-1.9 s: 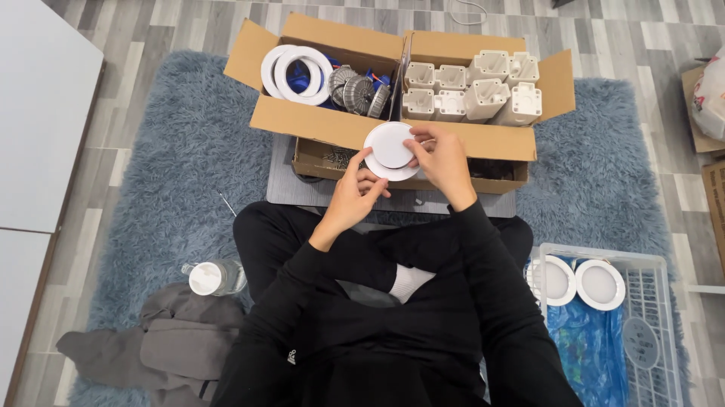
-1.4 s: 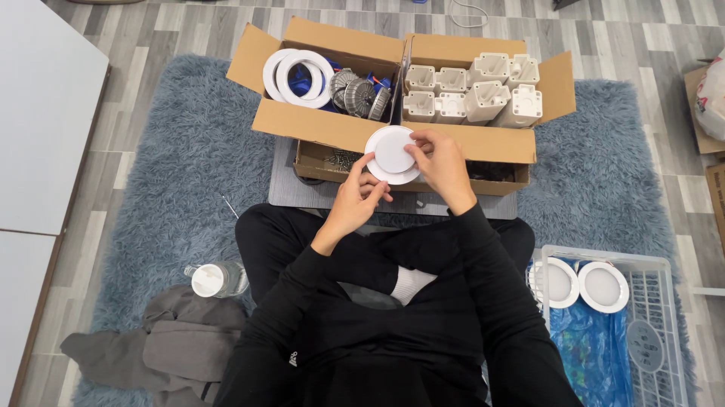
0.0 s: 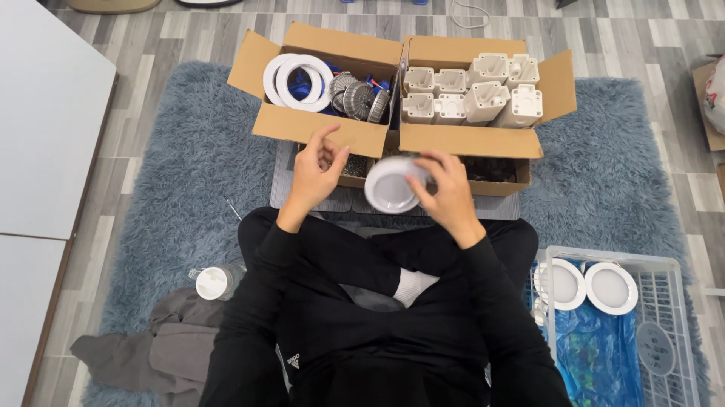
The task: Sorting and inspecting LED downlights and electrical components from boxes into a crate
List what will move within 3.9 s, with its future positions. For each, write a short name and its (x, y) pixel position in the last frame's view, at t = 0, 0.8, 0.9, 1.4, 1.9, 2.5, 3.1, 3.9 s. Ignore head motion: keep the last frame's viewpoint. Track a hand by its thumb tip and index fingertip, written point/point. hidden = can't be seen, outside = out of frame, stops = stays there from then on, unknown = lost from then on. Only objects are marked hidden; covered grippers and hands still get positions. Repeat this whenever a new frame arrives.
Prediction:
white downlight trim ring: (395, 185) hidden hidden hidden hidden (367, 251) (406, 261) (402, 242)
frosted white diffuser disc: (393, 189) (360, 218) (360, 218) hidden hidden (390, 262) (407, 262) (400, 243)
left hand: (346, 150)/(338, 127) (354, 237)/(352, 223) (363, 237)/(361, 221) (364, 211)/(360, 212) (364, 219)/(357, 226) (349, 249)/(353, 248) (394, 259)/(395, 254) (401, 254)/(389, 208)
right hand: (408, 176)/(415, 163) (431, 205)/(432, 200) (417, 220)/(413, 220) (369, 244)/(366, 232) (366, 243)/(369, 241) (399, 257)/(394, 252) (412, 254)/(417, 246) (406, 235)/(415, 213)

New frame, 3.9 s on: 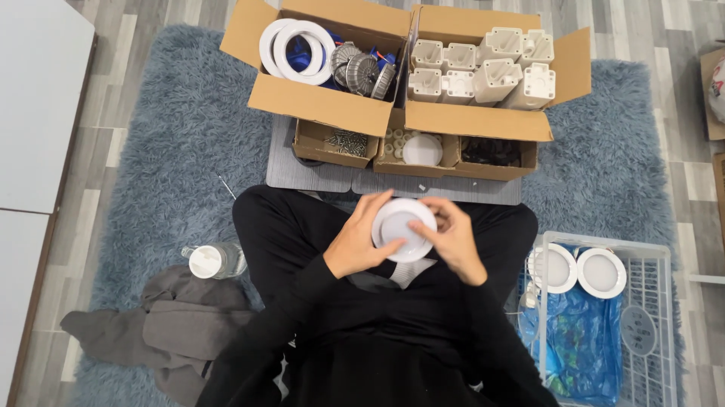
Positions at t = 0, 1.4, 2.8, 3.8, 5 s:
white downlight trim ring: (404, 230) (400, 149) (408, 129) stops
frosted white diffuser disc: (402, 231) (400, 150) (408, 129) (408, 129) hidden
grey finned LED housing with orange clips: (361, 75) (361, 75) (366, 75) (375, 46) (422, 128)
left hand: (402, 241)/(392, 193) (409, 178)/(400, 117) (368, 88)/(371, 57) (374, 38)/outside (418, 129)/(411, 90)
right hand: (407, 221)/(418, 198) (412, 170)/(427, 145) (414, 169)/(432, 139) (430, 165)/(453, 135) (442, 123)/(449, 110)

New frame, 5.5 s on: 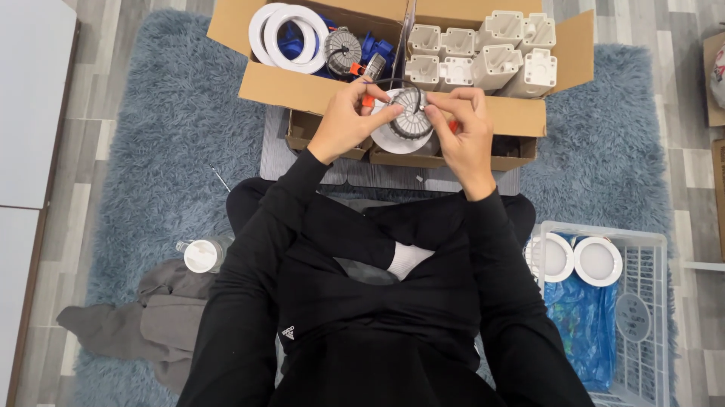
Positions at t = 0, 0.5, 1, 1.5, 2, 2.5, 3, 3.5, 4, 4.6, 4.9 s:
white downlight trim ring: (400, 123) (400, 123) (400, 123) (402, 121) (405, 125) (415, 133) (422, 222) (424, 246) (428, 245) (460, 245) (702, 257)
frosted white diffuser disc: hidden hidden hidden hidden hidden hidden hidden hidden hidden (459, 246) (712, 257)
grey finned LED housing with orange clips: (410, 114) (401, 118) (399, 118) (397, 118) (405, 124) (405, 130) (405, 207) (407, 230) (409, 235) (413, 233) hidden
left hand: (398, 111)/(389, 99) (386, 116)/(377, 108) (387, 119)/(377, 112) (399, 122)/(389, 86) (391, 147)/(414, 108) (397, 154)/(425, 110) (408, 241)/(424, 181) (414, 266)/(421, 204) (421, 267)/(420, 209) (423, 269)/(425, 223) (429, 260)/(438, 240)
right hand: (428, 106)/(428, 94) (408, 121)/(414, 98) (405, 125)/(412, 102) (404, 128)/(410, 104) (405, 128)/(411, 110) (412, 137)/(418, 112) (395, 254)/(437, 164) (407, 280)/(429, 178) (416, 271)/(429, 187) (439, 242)/(433, 229) (581, 255)/(585, 255)

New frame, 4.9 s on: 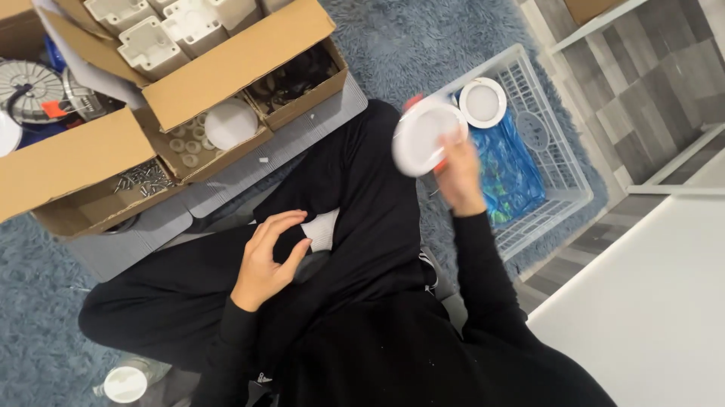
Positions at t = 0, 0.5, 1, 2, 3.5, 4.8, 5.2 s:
white downlight trim ring: (431, 137) (498, 112) (450, 133) stops
frosted white diffuser disc: (431, 137) (499, 112) (450, 133) stops
white downlight trim ring: outside outside outside outside (122, 150) (142, 152) (142, 157)
frosted white diffuser disc: (231, 123) (231, 123) (231, 123) (203, 138) (210, 144) (162, 126) (165, 136)
left hand: (310, 240)/(304, 217) (309, 242)/(309, 229) (155, 227)/(143, 212) outside (150, 179)/(161, 176) (188, 176)/(112, 145) (192, 178)/(116, 153)
right hand: (439, 131)/(444, 127) (509, 120)/(507, 125) (503, 113)/(504, 120) (177, 192)/(175, 174) (215, 143)/(194, 154) (161, 120)/(150, 97) (164, 133)/(151, 113)

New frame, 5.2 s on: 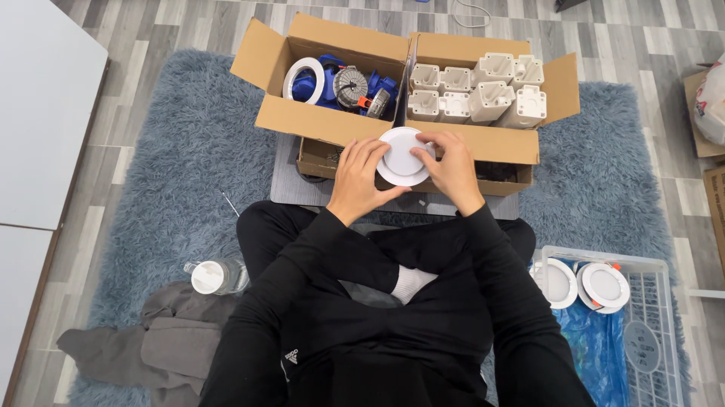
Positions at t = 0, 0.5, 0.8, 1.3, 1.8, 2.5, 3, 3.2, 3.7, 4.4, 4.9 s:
grey finned LED housing with orange clips: (378, 105) (378, 105) (378, 105) (378, 105) (380, 102) (372, 80) (418, 151) (421, 148) (412, 145) (408, 151) (410, 153)
left hand: (408, 187)/(389, 146) (408, 188)/(395, 153) (407, 186)/(396, 153) (409, 182)/(395, 142) (386, 113)/(376, 83) (362, 79)/(359, 51) (416, 150)/(413, 120) (414, 147)/(414, 121) (408, 142)/(409, 124) (399, 149)/(400, 135) (403, 162)/(415, 135)
right hand: (413, 152)/(417, 138) (410, 159)/(411, 152) (410, 162)/(411, 150) (418, 165)/(423, 150) (424, 170)/(431, 153) (446, 157)/(446, 141) (434, 155)/(440, 132) (439, 147)/(441, 128) (430, 143)/(428, 129) (422, 151)/(421, 136) (421, 152)/(422, 137)

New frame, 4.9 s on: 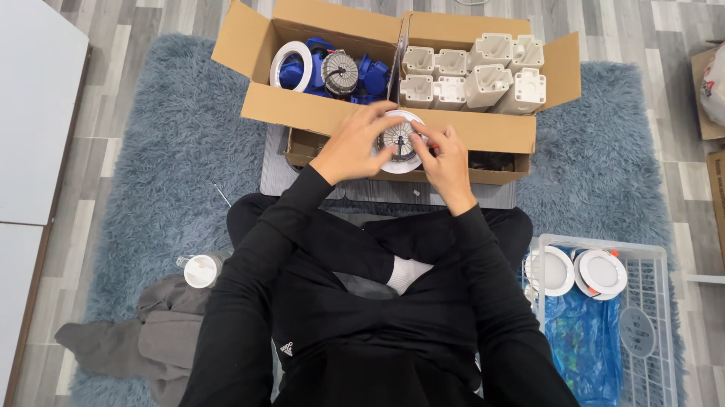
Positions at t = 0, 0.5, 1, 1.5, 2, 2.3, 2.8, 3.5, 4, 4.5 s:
white downlight trim ring: (399, 142) (401, 145) (404, 144) (431, 183) (417, 239) (415, 242) (417, 239) (418, 253) (418, 264) (439, 255)
grey finned LED housing with orange clips: (399, 140) (400, 142) (401, 142) (409, 179) (400, 242) (399, 250) (403, 249) (398, 257) (400, 258) hidden
left hand: (392, 149)/(404, 121) (390, 164)/(411, 118) (395, 165)/(416, 129) (409, 208)/(429, 156) (404, 272)/(415, 219) (408, 279)/(410, 224) (415, 277)/(413, 224) (410, 284)/(410, 230) (413, 289)/(411, 230) (414, 275)/(416, 231)
right hand: (411, 138)/(412, 122) (411, 137)/(426, 107) (411, 137)/(426, 108) (411, 221)/(440, 137) (396, 287)/(425, 203) (401, 295)/(425, 206) (415, 286)/(417, 206) (405, 296)/(413, 211) (414, 304)/(419, 208) (455, 248)/(457, 225)

